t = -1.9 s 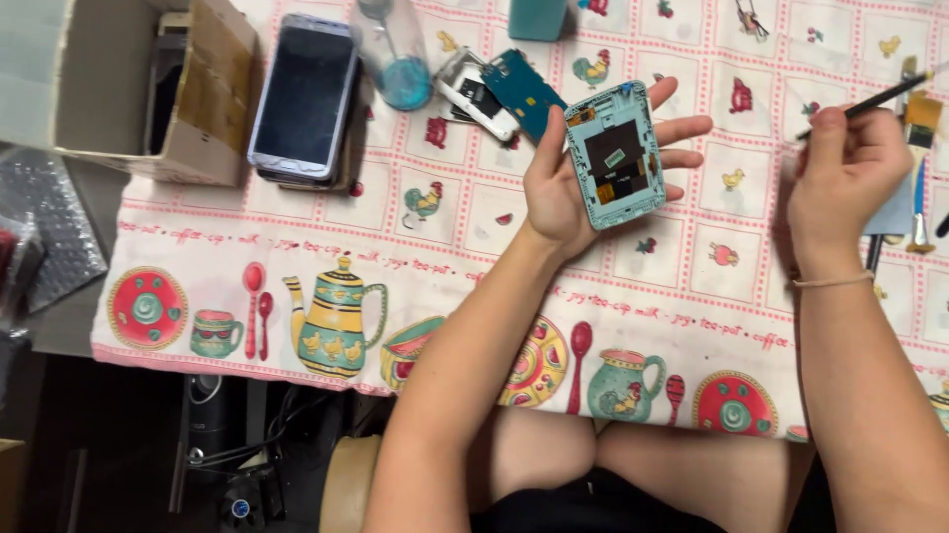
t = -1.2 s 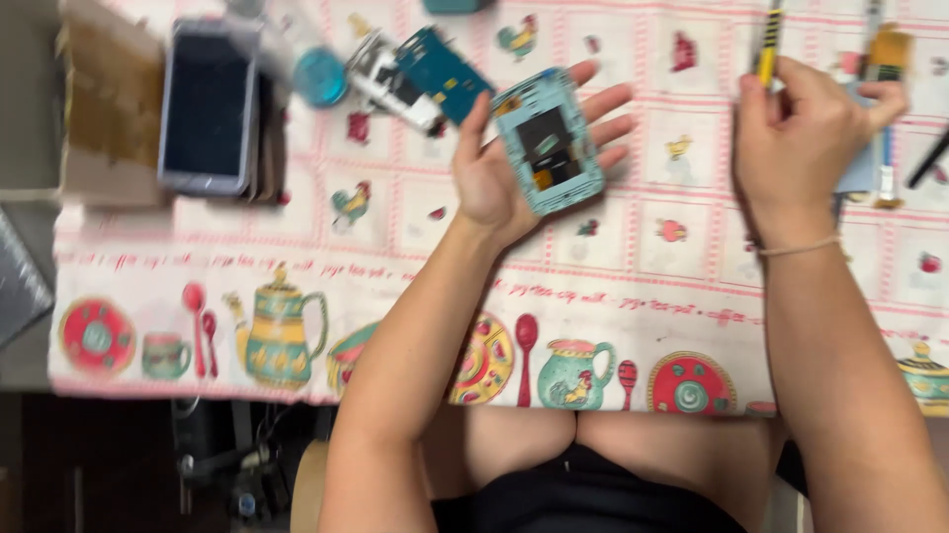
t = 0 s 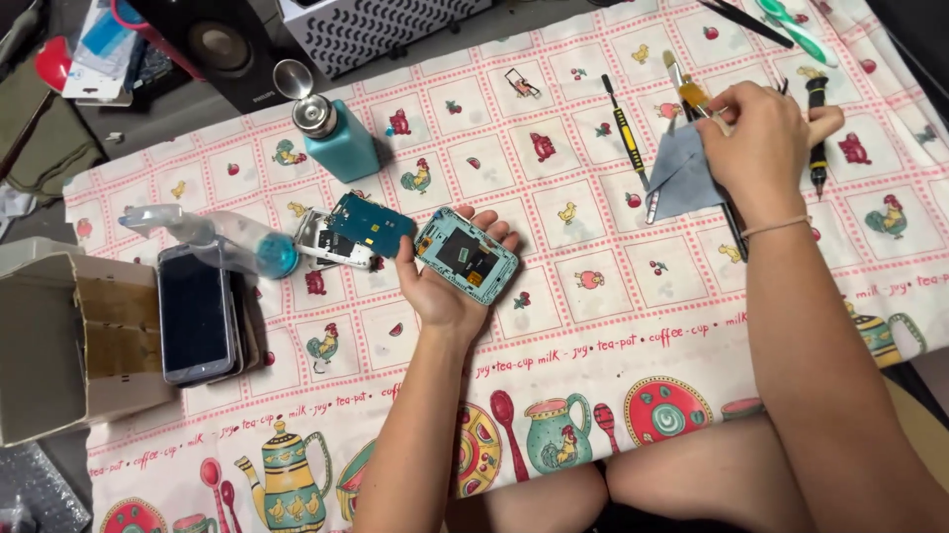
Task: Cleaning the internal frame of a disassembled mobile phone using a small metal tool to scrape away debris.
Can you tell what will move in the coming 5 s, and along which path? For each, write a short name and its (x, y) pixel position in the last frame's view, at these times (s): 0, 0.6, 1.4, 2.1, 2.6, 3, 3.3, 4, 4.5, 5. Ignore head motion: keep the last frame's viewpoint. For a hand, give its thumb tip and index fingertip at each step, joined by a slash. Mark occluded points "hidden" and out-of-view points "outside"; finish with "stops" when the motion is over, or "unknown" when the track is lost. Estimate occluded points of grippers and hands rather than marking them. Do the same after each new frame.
light blue phone frame: (466, 256) (471, 256) (479, 253) (482, 256) stops
small brush with metal tip and pale pink handle: (654, 201) (654, 201) (585, 191) (313, 323) (349, 315) (370, 312) (362, 316) (353, 317) (373, 321) (373, 336)
wide flat paintbrush: (697, 104) (768, 91) (748, 98) (718, 212) stops
gray-blue cleaning cloth: (682, 175) (695, 158) (692, 164) stops
left hand: (406, 234)/(465, 219) (409, 236)/(470, 216) (428, 234)/(474, 197) (441, 226)/(474, 198) (444, 230)/(478, 193) (441, 231)/(479, 199) (437, 231)/(478, 196) (426, 227)/(483, 202) stops
right hand: (697, 118)/(710, 114) (685, 112)/(698, 108) (653, 152)/(641, 159) (542, 241)/(523, 230) (519, 257)/(508, 243) (525, 261)/(505, 246) (524, 265)/(504, 249) (521, 272)/(501, 257) (513, 288)/(491, 271) (514, 291)/(490, 276)

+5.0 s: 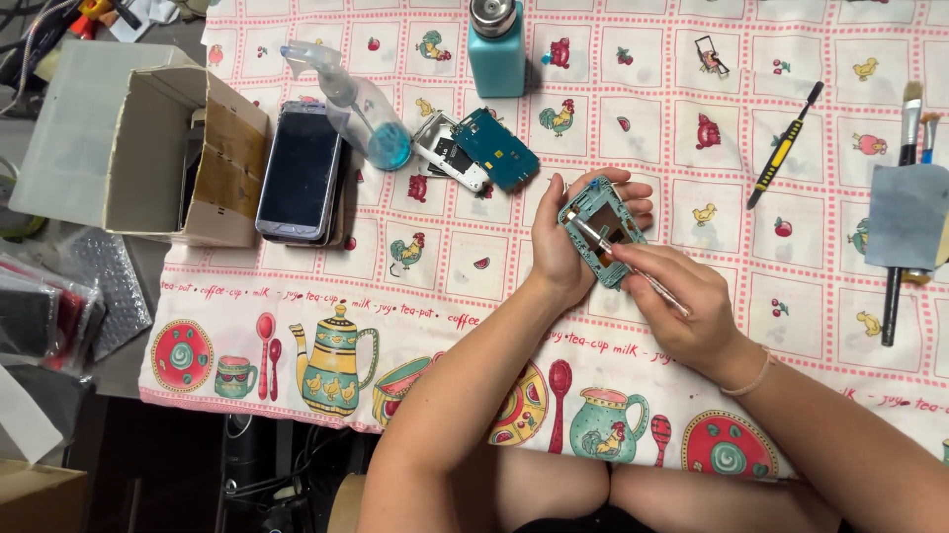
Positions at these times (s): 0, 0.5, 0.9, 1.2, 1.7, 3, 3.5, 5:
small brush with metal tip and pale pink handle: (629, 265) (634, 262) (639, 249) (649, 241) (666, 233) (632, 265) (631, 264) (656, 239)
right hand: (635, 274)/(615, 250) (646, 270)/(621, 249) (648, 260)/(626, 239) (654, 250)/(636, 229) (673, 237)/(656, 217) (641, 274)/(621, 253) (637, 274)/(617, 253) (663, 247)/(647, 226)

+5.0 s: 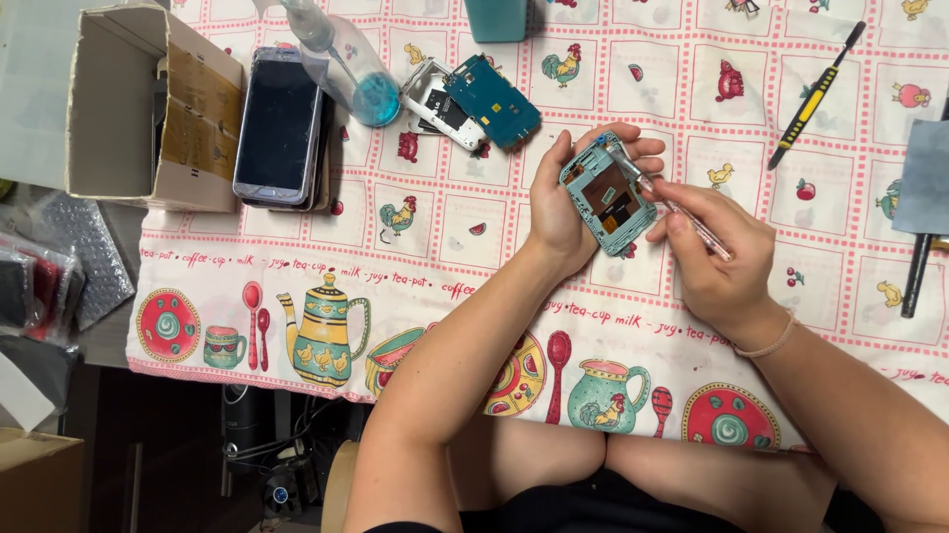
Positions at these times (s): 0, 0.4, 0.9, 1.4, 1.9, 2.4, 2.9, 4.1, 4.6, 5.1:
small brush with metal tip and pale pink handle: (670, 203) (677, 205) (672, 209) (647, 235) (634, 239) (637, 240) (662, 222) (674, 210) (662, 224) (634, 244)
right hand: (678, 212)/(662, 188) (686, 210)/(668, 187) (681, 214)/(661, 191) (652, 241)/(631, 220) (642, 250)/(621, 227) (645, 246)/(623, 226) (667, 227)/(650, 207) (681, 213)/(664, 193) (669, 229)/(651, 208) (643, 252)/(622, 229)

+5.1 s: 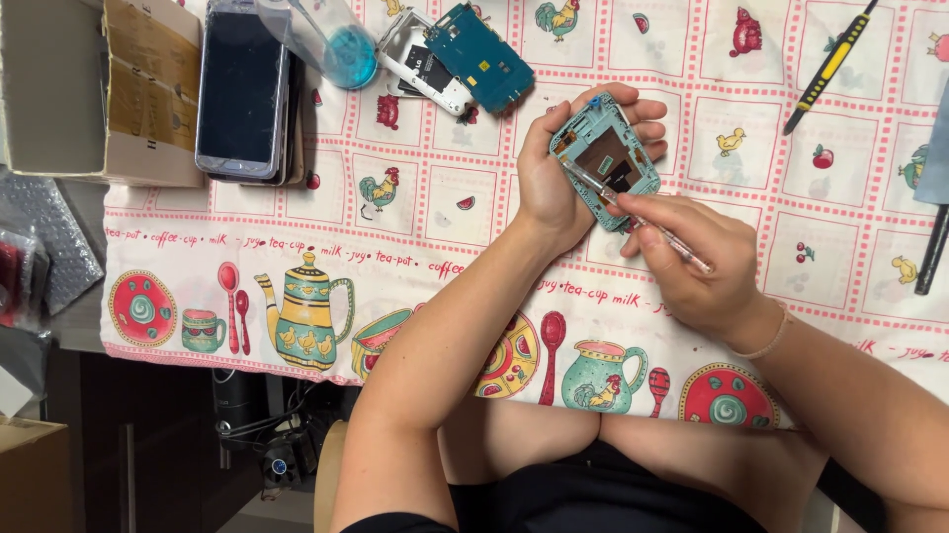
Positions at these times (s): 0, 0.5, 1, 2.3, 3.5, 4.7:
small brush with metal tip and pale pink handle: (639, 218) (641, 215) (661, 195) (672, 189) (646, 209) (699, 170)
left hand: (569, 104)/(631, 101) (566, 105)/(625, 100) (566, 104)/(625, 97) (565, 104)/(626, 96) (564, 105)/(625, 96) (569, 105)/(639, 34)
right hand: (648, 226)/(626, 201) (647, 222)/(625, 200) (673, 205)/(651, 180) (679, 193)/(661, 171) (653, 217)/(634, 192) (713, 177)/(694, 151)

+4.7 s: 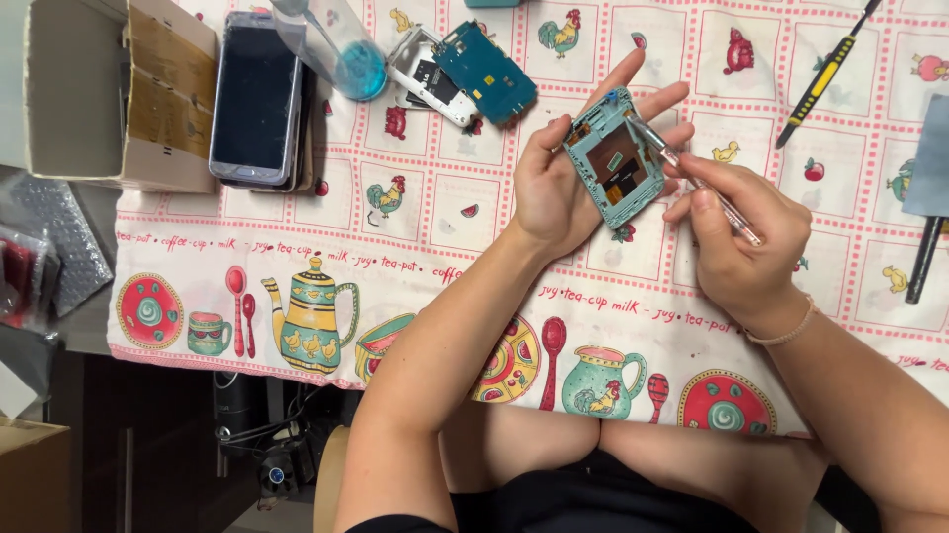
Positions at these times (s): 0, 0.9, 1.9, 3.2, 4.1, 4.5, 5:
small brush with metal tip and pale pink handle: (692, 181) (682, 189) (639, 227) (674, 196) (679, 192) (675, 196) (660, 200)
left hand: (569, 117)/(636, 52) (560, 128)/(649, 96) (558, 111)/(648, 108) (552, 106)/(643, 110) (551, 106)/(635, 116) stops
right hand: (706, 187)/(688, 162) (691, 196)/(675, 171) (649, 237)/(629, 213) (674, 202)/(663, 175) (682, 195)/(671, 169) (680, 199)/(667, 173) (670, 207)/(652, 183)

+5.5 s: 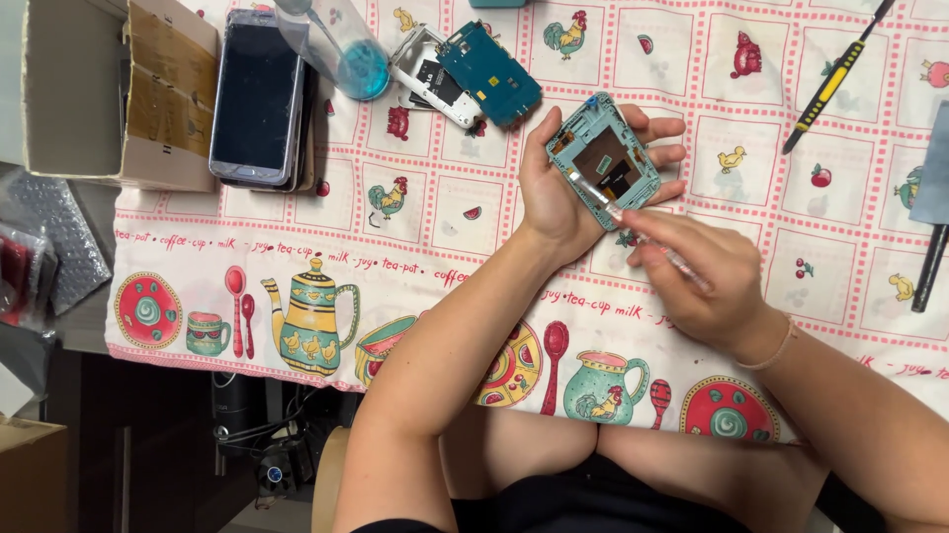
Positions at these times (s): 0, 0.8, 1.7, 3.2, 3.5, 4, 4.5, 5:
small brush with metal tip and pale pink handle: (641, 232) (652, 226) (685, 205) (647, 233) (645, 235) (651, 238) (682, 199) (684, 207)
right hand: (646, 244)/(627, 219) (659, 236)/(638, 213) (692, 207)/(677, 185) (653, 244)/(636, 219) (652, 246)/(631, 222) (659, 246)/(636, 224) (693, 209)/(677, 184) (693, 210)/(674, 188)

